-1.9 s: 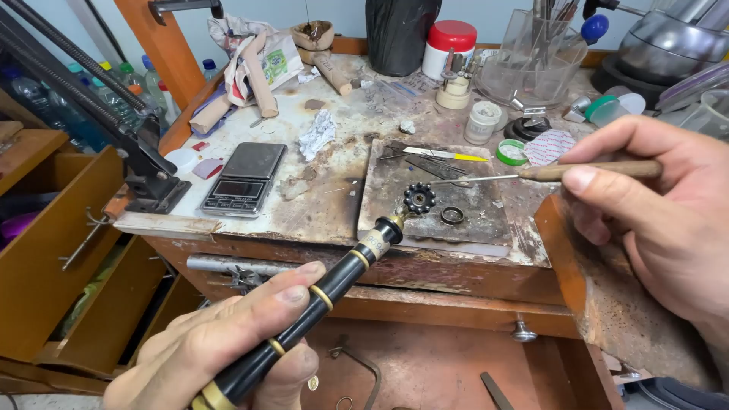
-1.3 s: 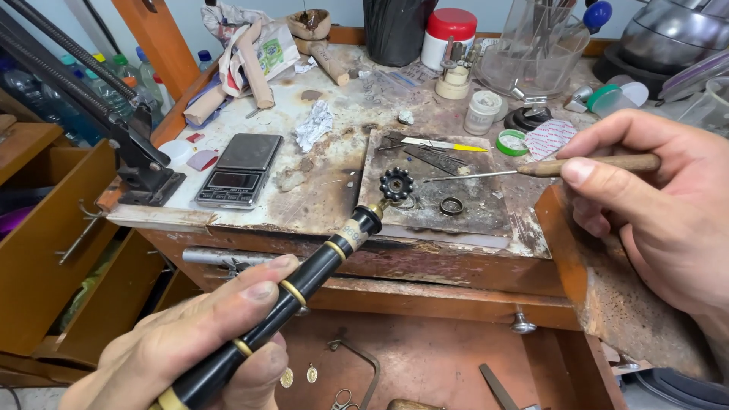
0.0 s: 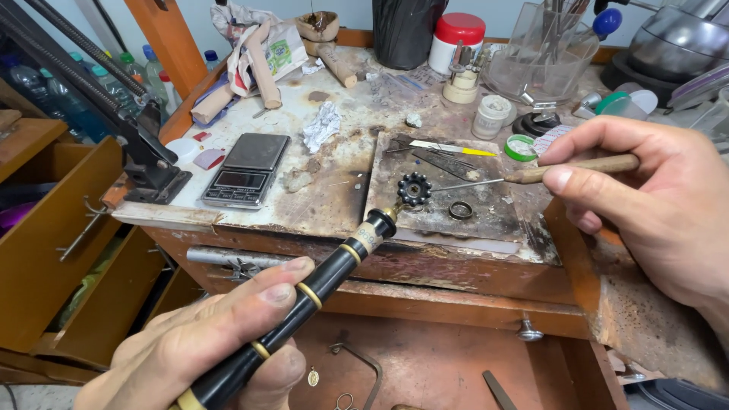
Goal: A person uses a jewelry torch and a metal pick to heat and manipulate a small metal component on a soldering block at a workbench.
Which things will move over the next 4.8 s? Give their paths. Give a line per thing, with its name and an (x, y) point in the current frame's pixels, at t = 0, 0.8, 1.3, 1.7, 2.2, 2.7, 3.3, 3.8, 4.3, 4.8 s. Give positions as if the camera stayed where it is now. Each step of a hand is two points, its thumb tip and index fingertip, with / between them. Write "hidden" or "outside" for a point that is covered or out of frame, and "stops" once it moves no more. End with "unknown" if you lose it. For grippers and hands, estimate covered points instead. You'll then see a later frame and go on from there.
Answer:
black and brass jewelry torch: (310, 295) (327, 317) (326, 322) (288, 268) (327, 301) (323, 312) (335, 312) (354, 296) (329, 267) (351, 284)
metal pick with wooden handle: (531, 175) (528, 182) (534, 179) (534, 175) (532, 181) (527, 182) (533, 176) (541, 166) (548, 160) (550, 160)
left hand: (233, 299)/(233, 263) (222, 308)/(224, 274) (226, 310)/(228, 276) (251, 307)/(250, 273) (202, 303)/(207, 269) (201, 308)/(207, 275) (207, 307)/(209, 276) (221, 306)/(222, 274) (237, 301)/(237, 271) (222, 296)/(223, 268)
right hand: (547, 176)/(547, 169) (542, 180)/(546, 174) (549, 176)/(554, 171) (553, 173)/(555, 168) (549, 180)/(556, 172) (559, 177)/(549, 166) (571, 172)/(552, 161) (581, 160)/(565, 152) (588, 158)/(572, 147) (585, 153)/(572, 146)

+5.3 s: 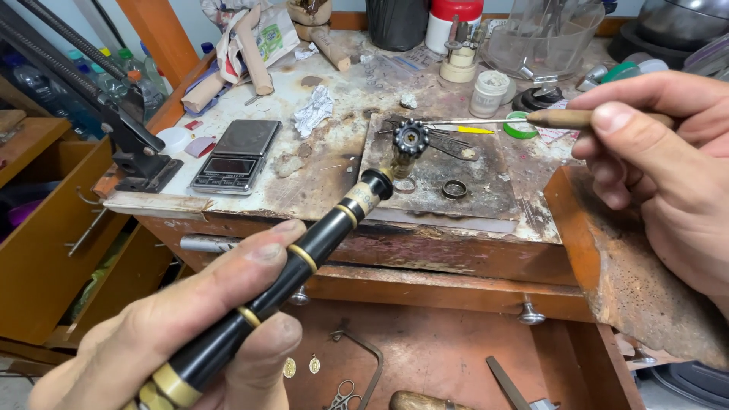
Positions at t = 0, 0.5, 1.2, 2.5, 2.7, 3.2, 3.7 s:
black and brass jewelry torch: (303, 257) (350, 239) (310, 235) (288, 297) (314, 292) (290, 294) (281, 253)
metal pick with wooden handle: (551, 118) (558, 90) (386, 1) (566, 92) (551, 118) stops
left hand: (179, 267)/(188, 239) (318, 262)/(306, 233) (288, 255)/(281, 218) (283, 361)/(255, 280) (307, 352)/(280, 280) (278, 334)/(251, 269) (266, 315)/(246, 255)
right hand: (599, 108)/(576, 105) (609, 94)/(587, 76) (398, 172)/outside (590, 94)/(590, 75) (571, 121)/(574, 101) (568, 123)/(565, 108) (569, 123)/(568, 107)

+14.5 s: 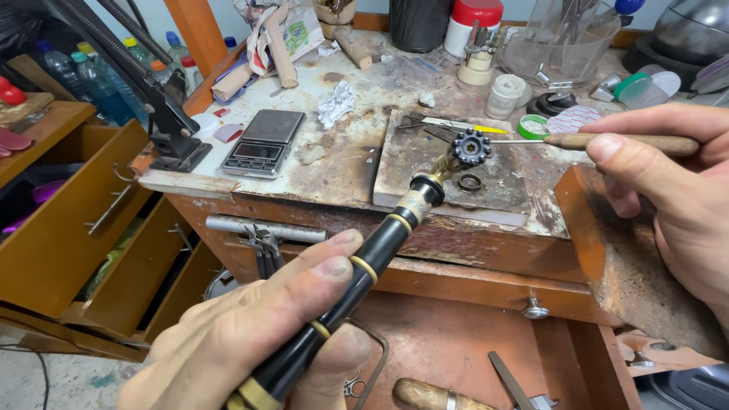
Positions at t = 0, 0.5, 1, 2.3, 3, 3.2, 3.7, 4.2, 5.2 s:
black and brass jewelry torch: (363, 269) (363, 284) (337, 255) (352, 279) (350, 271) (346, 273) (353, 270) stops
metal pick with wooden handle: (569, 141) (576, 131) (578, 45) (617, 82) (640, 100) (642, 101) (635, 97) (469, 96) (671, 100)
left hand: (308, 303)/(294, 262) (318, 300)/(304, 261) (315, 285)/(303, 237) (349, 382)/(332, 273) (355, 394)/(324, 277) (355, 395)/(325, 279) (355, 395)/(327, 276) (360, 399)/(332, 278) (356, 400)/(333, 280)
right hand: (594, 141)/(585, 129) (610, 129)/(598, 116) (595, 115)/(539, 110) (606, 132)/(585, 129) (628, 154)/(622, 142) (633, 155)/(626, 144) (610, 168)/(604, 146) (450, 192)/(452, 142) (635, 183)/(637, 142)

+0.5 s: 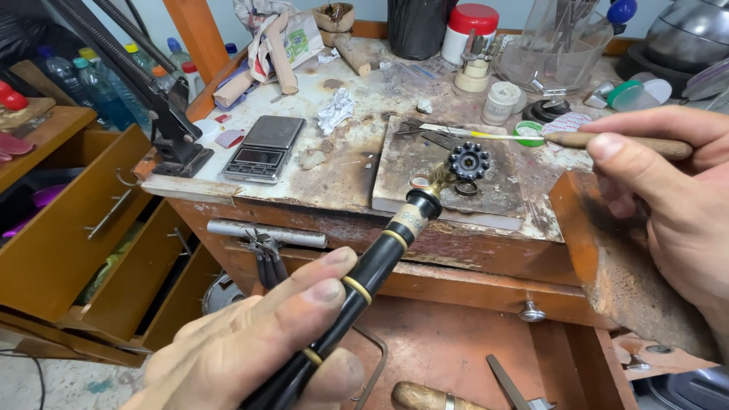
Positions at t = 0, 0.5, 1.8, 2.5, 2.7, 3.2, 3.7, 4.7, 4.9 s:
black and brass jewelry torch: (358, 289) (332, 261) (346, 285) (345, 277) (341, 279) (348, 276) (351, 281) (352, 279) (333, 272)
metal pick with wooden handle: (567, 139) (564, 58) (604, 93) (627, 110) (630, 110) (623, 106) (460, 106) (657, 109) (659, 109)
left hand: (313, 305)/(300, 267) (310, 291)/(298, 244) (343, 387)/(327, 278) (349, 398)/(319, 283) (349, 399)/(320, 285) (349, 400)/(322, 282) (354, 403)/(327, 284) (351, 405)/(328, 285) (341, 406)/(319, 287)
right hand: (599, 137)/(588, 124) (581, 125)/(529, 120) (594, 140)/(574, 137) (617, 162)/(611, 150) (622, 163)/(615, 151) (600, 175)/(593, 153) (443, 199)/(445, 151) (625, 189)/(626, 149) (627, 189)/(628, 150)

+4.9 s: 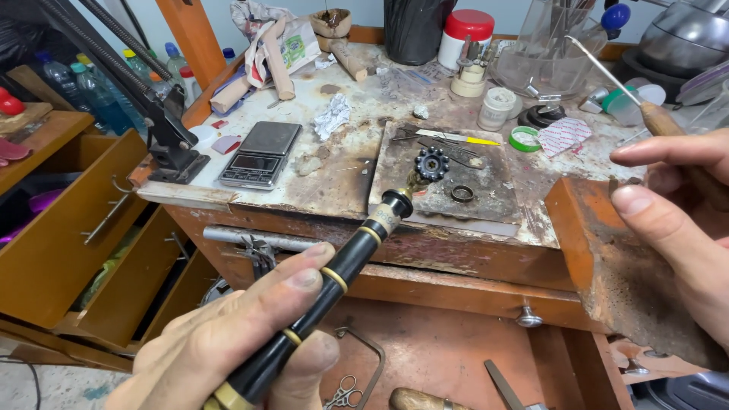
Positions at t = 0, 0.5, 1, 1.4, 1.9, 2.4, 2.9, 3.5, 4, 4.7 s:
black and brass jewelry torch: (335, 279) (366, 262) (357, 268) (332, 263) (323, 258) (316, 267) (311, 266) (314, 266) (315, 269) (311, 274)
metal pick with wooden handle: (655, 116) (657, 119) (652, 121) (619, 145) (528, 204) (518, 210) (518, 213) (533, 215) (528, 201) (539, 194)
small light-colored metal ring: (418, 189) (418, 189) (418, 189) (418, 189) (418, 189) (418, 189) (413, 191) (429, 188) (431, 187) (438, 190)
left hand: outside/(321, 294) outside/(349, 292) outside/(329, 293) outside/(324, 291) outside/(313, 290) outside/(289, 290) stops
right hand: (625, 195)/(625, 156) (627, 195)/(627, 157) (666, 173)/(628, 159) (653, 179)/(642, 128) (541, 205)/(531, 191) (531, 211)/(521, 195) (527, 213)/(522, 205) (544, 213)/(528, 220) (542, 198)/(530, 205) (546, 185)/(541, 190)

